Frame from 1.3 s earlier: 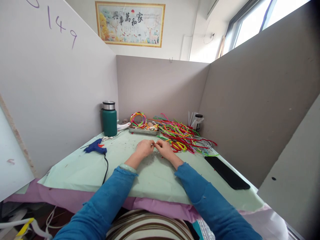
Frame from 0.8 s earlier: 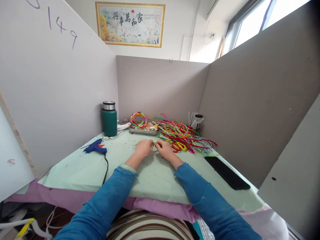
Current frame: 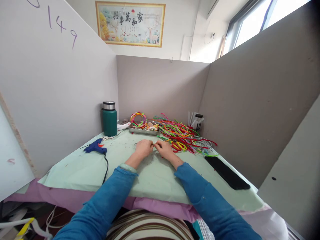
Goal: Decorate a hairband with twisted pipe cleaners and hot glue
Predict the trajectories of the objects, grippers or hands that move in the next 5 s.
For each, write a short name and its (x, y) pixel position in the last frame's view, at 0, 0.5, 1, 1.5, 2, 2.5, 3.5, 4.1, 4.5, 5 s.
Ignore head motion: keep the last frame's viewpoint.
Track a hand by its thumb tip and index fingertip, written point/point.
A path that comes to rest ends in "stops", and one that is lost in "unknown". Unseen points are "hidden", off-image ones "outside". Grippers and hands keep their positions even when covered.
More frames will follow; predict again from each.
right hand: (155, 145)/(155, 148) (155, 146)/(155, 148) (155, 146)/(154, 148) (155, 147)/(154, 149) (155, 147)/(155, 150) (154, 147)/(155, 149) (154, 144)/(155, 144) (156, 140)/(159, 136) (156, 140)/(158, 136) (155, 142)/(154, 143)

